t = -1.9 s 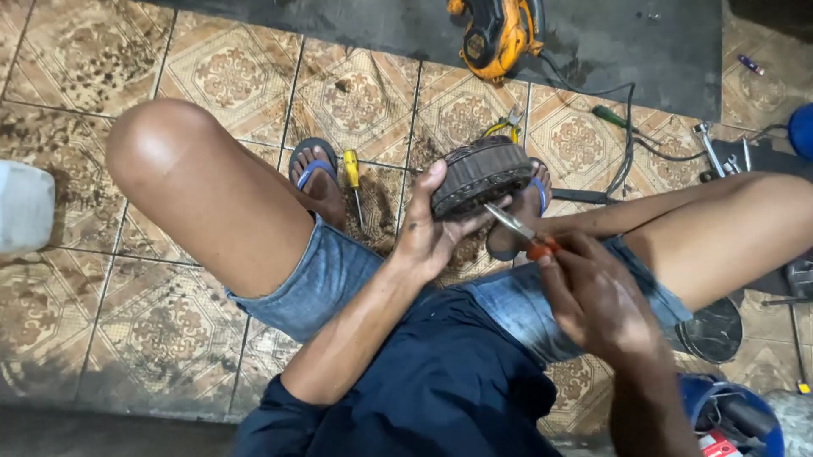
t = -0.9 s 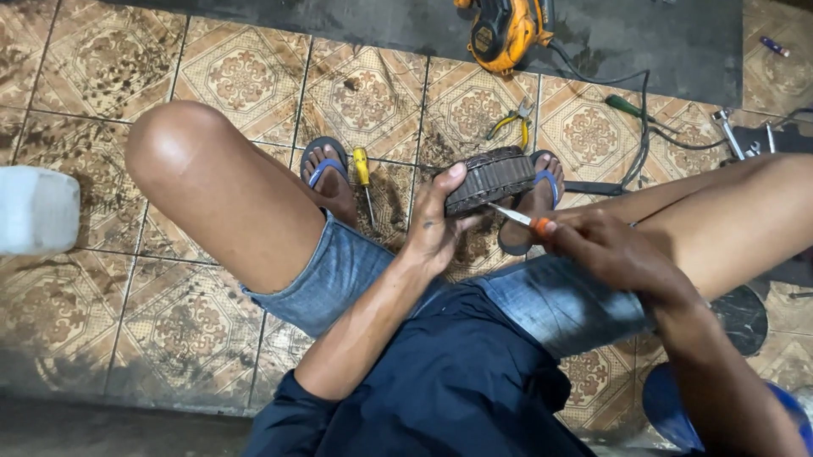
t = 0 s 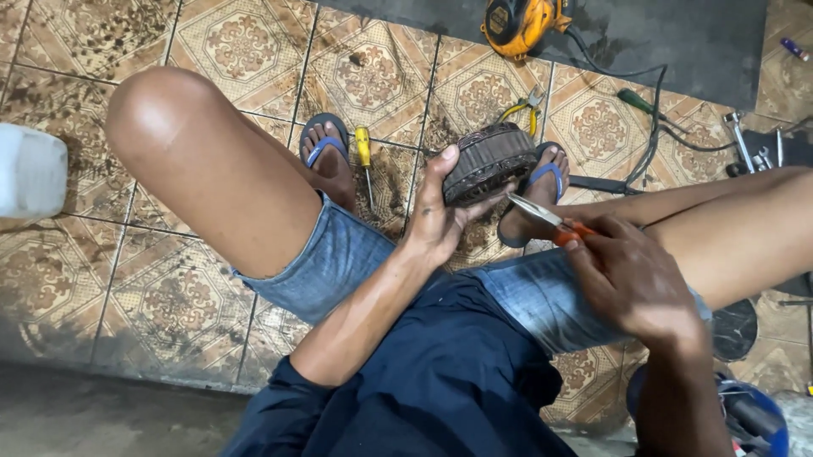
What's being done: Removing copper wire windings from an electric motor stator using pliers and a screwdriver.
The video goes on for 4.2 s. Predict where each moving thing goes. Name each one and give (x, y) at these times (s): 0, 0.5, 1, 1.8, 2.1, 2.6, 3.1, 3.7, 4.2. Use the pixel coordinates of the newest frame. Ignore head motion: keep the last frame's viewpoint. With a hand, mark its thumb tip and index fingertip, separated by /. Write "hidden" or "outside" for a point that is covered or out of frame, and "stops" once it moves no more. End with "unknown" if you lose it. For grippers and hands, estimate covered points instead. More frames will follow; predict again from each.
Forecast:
dark ring-shaped motor stator: (490, 163) (490, 164) (482, 161) (467, 151) (475, 158) (481, 171) (457, 144) (450, 141) (466, 154)
orange-handled needle-nose pliers: (561, 226) (542, 210) (527, 212) (514, 241) (501, 225) (493, 229) (492, 201) (483, 210) (489, 207)
left hand: (452, 152)/(485, 146) (455, 156)/(479, 150) (436, 138)/(481, 148) (411, 136)/(455, 132) (418, 150)/(456, 147) (437, 172)/(450, 145) (392, 138)/(444, 128) (386, 132)/(438, 116) (409, 157)/(446, 140)
right hand: (570, 243)/(561, 238) (547, 227)/(546, 228) (542, 216)/(536, 253) (543, 245)/(515, 236) (531, 232)/(523, 255) (498, 243)/(484, 252) (513, 198)/(505, 230) (503, 222)/(512, 257) (511, 205)/(518, 244)

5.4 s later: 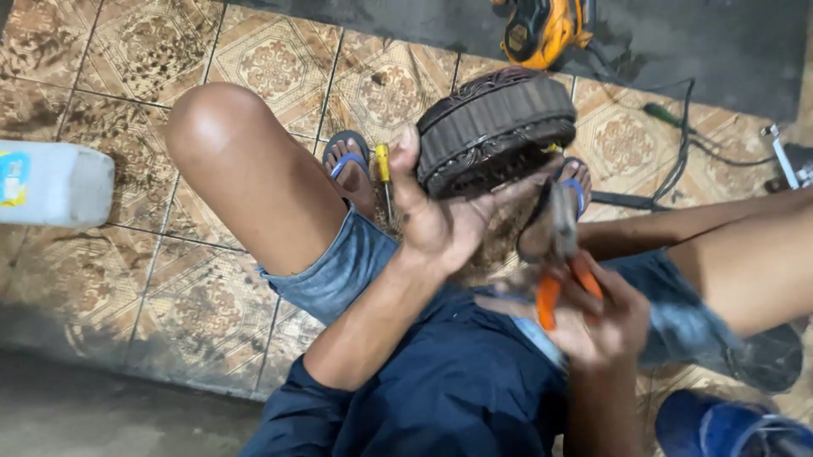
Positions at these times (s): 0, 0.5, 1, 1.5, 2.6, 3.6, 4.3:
dark ring-shaped motor stator: (495, 133) (569, 244) (567, 260) (577, 265) (514, 211) (494, 221) (496, 228)
orange-handled needle-nose pliers: (565, 254) (713, 277) (693, 251) (683, 253) (580, 293) (540, 267) (541, 259)
left hand: (405, 129)/(472, 107) (465, 217)/(580, 205) (488, 231)/(581, 238) (514, 244)/(594, 240) (472, 205)/(502, 200) (463, 216)/(482, 214) (470, 219)/(494, 219)
right hand: (588, 255)/(599, 293) (697, 324)/(728, 283) (628, 292)/(672, 329) (624, 293)/(651, 326) (580, 314)/(579, 297) (542, 285)/(544, 276) (538, 266)/(581, 302)

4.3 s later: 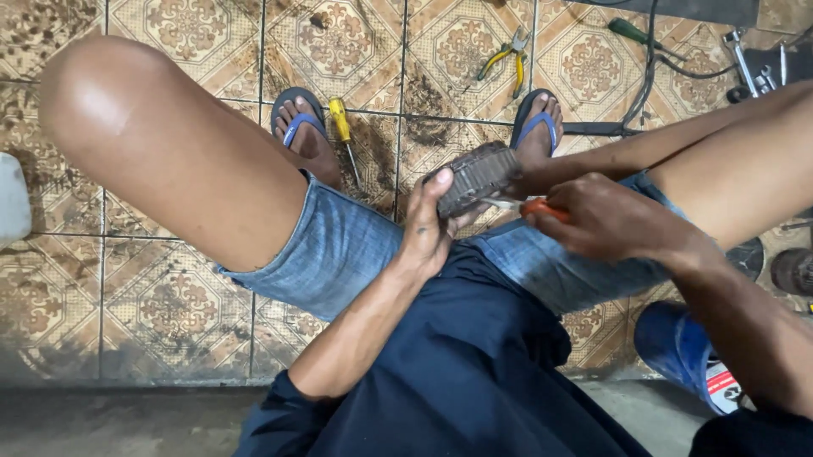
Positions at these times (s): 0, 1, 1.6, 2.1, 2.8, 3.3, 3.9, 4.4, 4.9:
dark ring-shaped motor stator: (476, 179) (464, 168) (469, 171) (462, 171) (457, 173) (438, 162) (440, 161) (448, 165) (454, 170)
orange-handled needle-nose pliers: (527, 207) (525, 214) (509, 210) (491, 210) (482, 211) (517, 212) (503, 208) (492, 205) (496, 210)
left hand: (447, 174)/(473, 170) (430, 167)/(453, 158) (444, 168)/(433, 163) (435, 166)/(426, 162) (412, 163)/(457, 157) (390, 160)/(431, 138) (396, 161)/(436, 143) (403, 152)/(434, 151) (411, 151)/(436, 157)
right hand: (525, 215)/(573, 246) (531, 236)/(530, 231) (507, 231)/(530, 242) (496, 238)/(512, 241) (486, 217)/(508, 242) (520, 240)/(518, 220) (502, 233)/(503, 221) (487, 230)/(506, 243) (507, 219)/(519, 252)

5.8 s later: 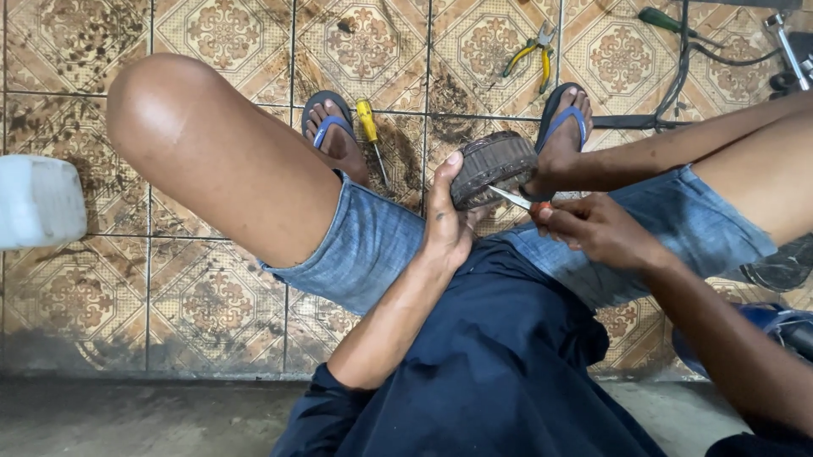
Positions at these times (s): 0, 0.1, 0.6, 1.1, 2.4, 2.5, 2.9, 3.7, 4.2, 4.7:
dark ring-shaped motor stator: (493, 169) (490, 166) (481, 163) (481, 165) (484, 169) (486, 170) (490, 170) (474, 156) (502, 163) (500, 164)
orange-handled needle-nose pliers: (532, 207) (529, 209) (517, 204) (523, 210) (533, 217) (536, 219) (534, 214) (546, 218) (549, 225) (532, 221)
left hand: (457, 154)/(474, 163) (450, 142)/(472, 154) (442, 143)/(459, 147) (441, 145)/(465, 152) (441, 145)/(468, 153) (441, 150)/(467, 158) (448, 151)/(465, 158) (418, 157)/(470, 135) (438, 168)/(496, 146) (436, 176)/(479, 147)
right hand: (537, 201)/(546, 245) (537, 217)/(548, 249) (524, 206)/(531, 244) (522, 232)/(542, 235) (531, 239)/(558, 250) (533, 237)/(552, 251) (544, 209)/(571, 259) (551, 241)/(541, 220) (590, 224)/(553, 232) (562, 230)/(531, 249)

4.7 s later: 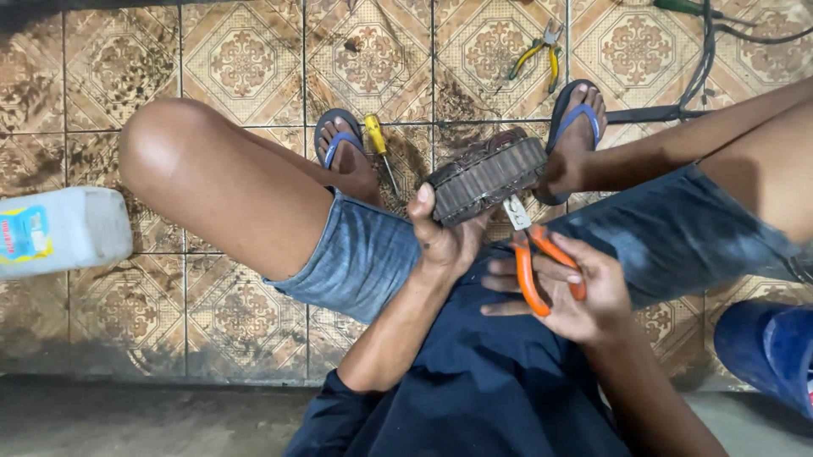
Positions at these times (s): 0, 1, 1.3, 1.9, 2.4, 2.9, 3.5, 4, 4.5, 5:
dark ring-shaped motor stator: (488, 175) (563, 72) (612, 138) outside (653, 82) (516, 124) (451, 146) (427, 158) (442, 157) (448, 158)
orange-handled needle-nose pliers: (525, 230) (796, 125) outside outside outside outside (588, 39) (560, 36) (566, 38) (567, 56)
left hand: (424, 191)/(468, 159) (477, 143)/(414, 17) (597, 264)/(475, 46) (684, 230)/(618, 71) (533, 101)/(581, 84) (412, 144)/(507, 90) (332, 185)/(494, 120) (303, 199)/(493, 114) (335, 193)/(484, 126) (355, 190)/(465, 127)
right hand: (557, 237)/(522, 258) (812, 227)/(778, 233) (735, 206)/(723, 201) outside (677, 143)/(715, 38) outside (522, 158)/(598, 166) (487, 151)/(585, 186) (499, 153)/(587, 185) (512, 159)/(583, 189)

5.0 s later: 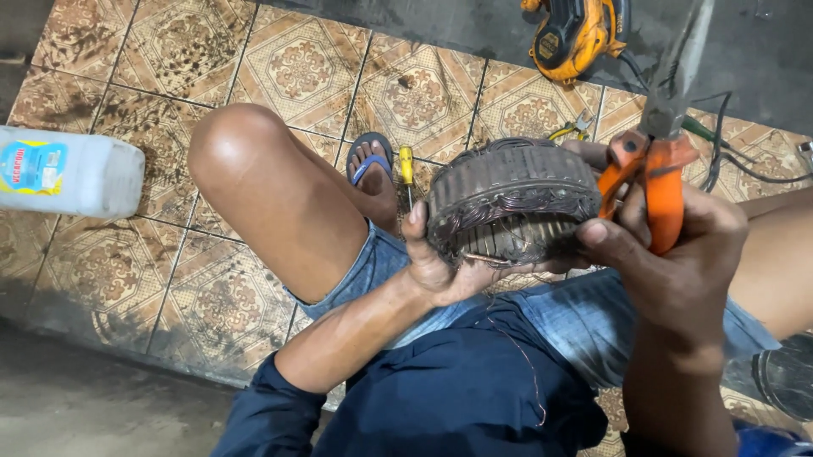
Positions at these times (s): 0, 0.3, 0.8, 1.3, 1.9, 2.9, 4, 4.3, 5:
dark ring-shaped motor stator: (513, 203) (512, 203) (492, 190) (497, 181) (506, 202) (543, 228) (516, 182) (518, 188) (538, 216)
orange-handled needle-nose pliers: (654, 147) (659, 156) (570, 319) (554, 295) (549, 279) (571, 287) (551, 274) (566, 287) (546, 287)
left hand: (414, 209)/(521, 180) (412, 220)/(513, 178) (406, 217)/(471, 172) (423, 192)/(485, 162) (454, 253)/(484, 157) (522, 289)/(514, 169) (422, 184)/(491, 170) (440, 207)/(495, 177) (465, 246)/(526, 161)
right hand: (583, 219)/(639, 261) (620, 210)/(596, 236) (585, 330)/(540, 334) (574, 312)/(583, 369) (548, 309)/(542, 288) (567, 305)/(561, 308) (584, 288)/(581, 332) (590, 309)/(552, 309) (551, 299)/(552, 342)

